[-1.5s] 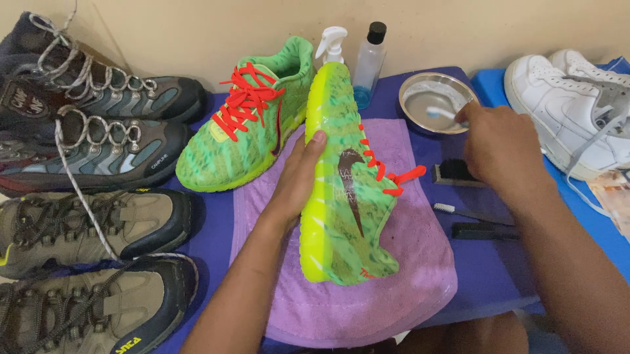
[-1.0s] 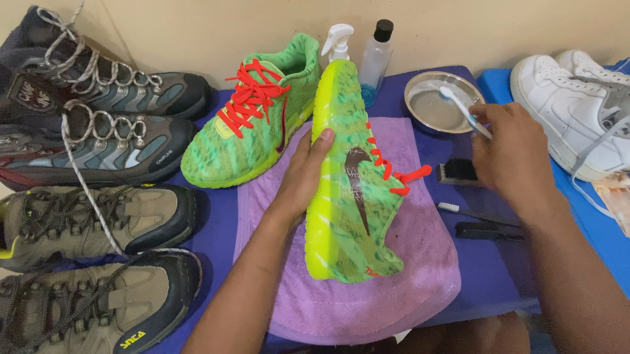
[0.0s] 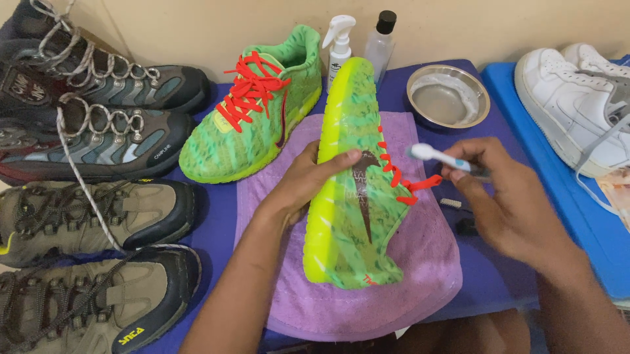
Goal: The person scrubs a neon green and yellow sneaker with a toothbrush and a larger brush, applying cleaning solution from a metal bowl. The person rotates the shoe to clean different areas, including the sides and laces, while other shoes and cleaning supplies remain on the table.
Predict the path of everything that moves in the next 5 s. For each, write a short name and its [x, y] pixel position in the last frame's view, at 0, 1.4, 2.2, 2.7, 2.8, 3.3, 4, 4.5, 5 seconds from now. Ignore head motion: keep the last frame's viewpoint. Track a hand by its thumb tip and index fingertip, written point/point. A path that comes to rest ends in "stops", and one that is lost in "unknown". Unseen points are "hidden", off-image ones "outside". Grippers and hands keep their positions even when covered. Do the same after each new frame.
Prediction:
white and blue toothbrush: [458, 163] [412, 194] [420, 190] [404, 205] [408, 185] [398, 203] [404, 171] [420, 182] [413, 147]
left hand: [357, 153]/[349, 143] [357, 180]/[355, 152] [351, 194]/[378, 153] [338, 184]/[364, 159] stops
right hand: [452, 176]/[446, 162] [374, 242]/[400, 202] [377, 235]/[407, 200] [368, 251]/[396, 213] [362, 220]/[401, 189] [363, 251]/[394, 214] [365, 208]/[395, 177] [385, 224]/[409, 197] [366, 178]/[401, 155]

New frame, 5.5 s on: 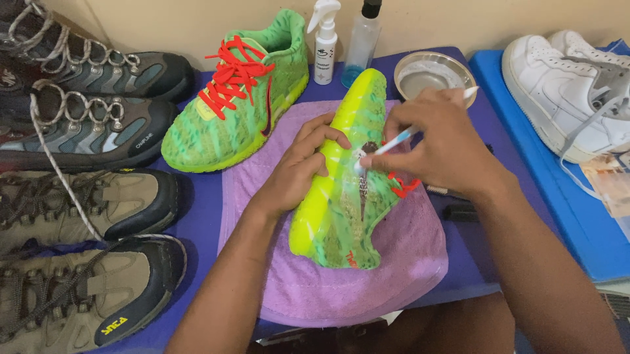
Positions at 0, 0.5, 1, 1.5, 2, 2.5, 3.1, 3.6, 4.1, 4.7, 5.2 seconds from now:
white and blue toothbrush: [405, 135] [419, 166] [424, 165] [430, 169] [434, 165] [421, 173] [395, 201] [382, 196] [387, 182] [386, 183] [393, 200]
right hand: [360, 170]/[393, 148] [390, 207]/[409, 185] [390, 206]/[410, 186] [399, 209]/[421, 188] [401, 204]/[420, 185] [383, 217]/[405, 189] [365, 245]/[388, 212] [347, 239]/[367, 209] [343, 218]/[375, 191] [347, 227]/[377, 197] [361, 247]/[389, 212]

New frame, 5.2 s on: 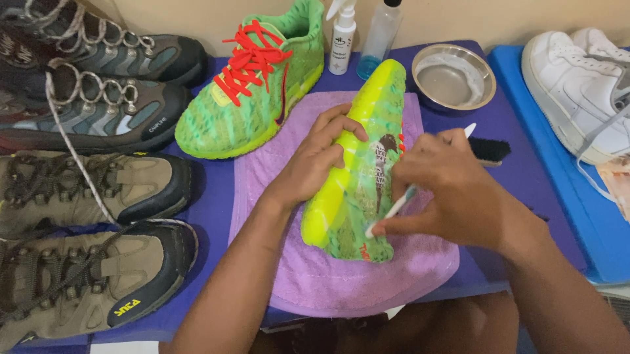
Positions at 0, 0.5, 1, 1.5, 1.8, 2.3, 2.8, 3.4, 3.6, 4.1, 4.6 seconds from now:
white and blue toothbrush: [409, 194] [408, 211] [433, 179] [410, 211] [414, 205] [416, 154] [391, 169] [400, 167] [412, 152] [394, 150] [390, 161]
right hand: [375, 239]/[405, 206] [377, 250]/[402, 220] [393, 217]/[416, 188] [380, 249]/[400, 221] [384, 248]/[402, 219] [374, 194]/[399, 170] [357, 216]/[387, 189] [359, 208]/[389, 190] [365, 182]/[396, 169] [351, 184]/[382, 163] [354, 201]/[380, 176]

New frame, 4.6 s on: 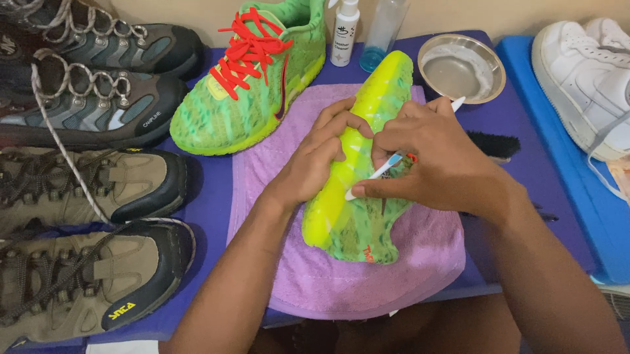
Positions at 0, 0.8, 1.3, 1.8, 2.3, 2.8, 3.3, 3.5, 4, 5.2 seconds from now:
white and blue toothbrush: [395, 159] [437, 129] [429, 125] [439, 129] [420, 125] [415, 128] [438, 125] [434, 124] [437, 122] [437, 150]
left hand: [338, 153]/[369, 135] [338, 155]/[370, 134] [338, 156]/[363, 116] [360, 142]/[352, 103] [362, 149]/[339, 121] [376, 124]/[341, 120] [366, 110]/[370, 120] [366, 106]/[371, 123] [357, 122]/[368, 121] [355, 118]/[363, 97]
right hand: [357, 201]/[384, 174] [387, 146]/[423, 140] [378, 151]/[416, 137] [400, 144]/[424, 140] [390, 117]/[405, 128] [399, 120]/[399, 129] [414, 130]/[426, 121] [400, 135]/[420, 125] [391, 129]/[423, 124] [388, 157]/[419, 155]

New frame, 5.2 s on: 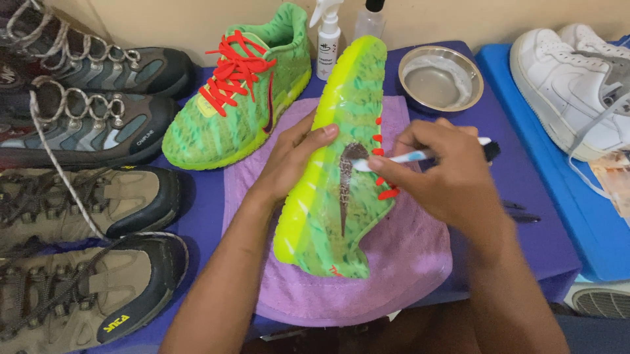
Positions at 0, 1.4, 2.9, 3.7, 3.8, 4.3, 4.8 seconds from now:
white and blue toothbrush: [416, 155] [361, 206] [408, 152] [380, 207] stops
wooden brush with black bristles: [489, 151] [489, 151] hidden [463, 152] [464, 153] [475, 133] [480, 74]
left hand: [335, 129]/[344, 108] [337, 125]/[331, 103] [335, 123]/[328, 101] [330, 122]/[335, 126] stops
right hand: [369, 164]/[398, 161] [330, 240]/[362, 211] [421, 137]/[425, 140] [467, 170]/[459, 138] [467, 169]/[466, 152] [452, 147]/[467, 139] [481, 70]/[491, 60]

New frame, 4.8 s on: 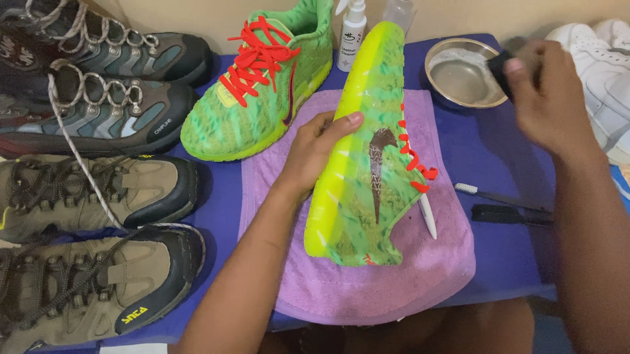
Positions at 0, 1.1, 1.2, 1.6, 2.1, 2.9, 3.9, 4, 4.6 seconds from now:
neon green and yellow sneaker: [366, 157] [367, 158] [368, 157] [368, 159] [364, 161] [366, 164] [365, 171] [362, 171] [350, 166]
wooden brush with black bristles: [512, 71] [489, 65] [506, 48] [458, 98] [405, 139] [413, 98] [419, 102] [434, 65] [453, 41]
left hand: [359, 117]/[359, 121] [360, 119]/[358, 123] [360, 120]/[359, 120] [361, 122]/[358, 117] [365, 124]/[344, 87] [362, 128]/[354, 90] [363, 132]/[362, 94] [362, 133]/[361, 96] [342, 124]/[360, 109]
right hand: [514, 66]/[525, 56] [487, 80]/[494, 50] [504, 68]/[519, 32] [457, 115]/[465, 73] [401, 185]/[397, 136] [393, 133]/[401, 96] [404, 141]/[407, 96] [405, 97]/[419, 51] [412, 92]/[439, 41]

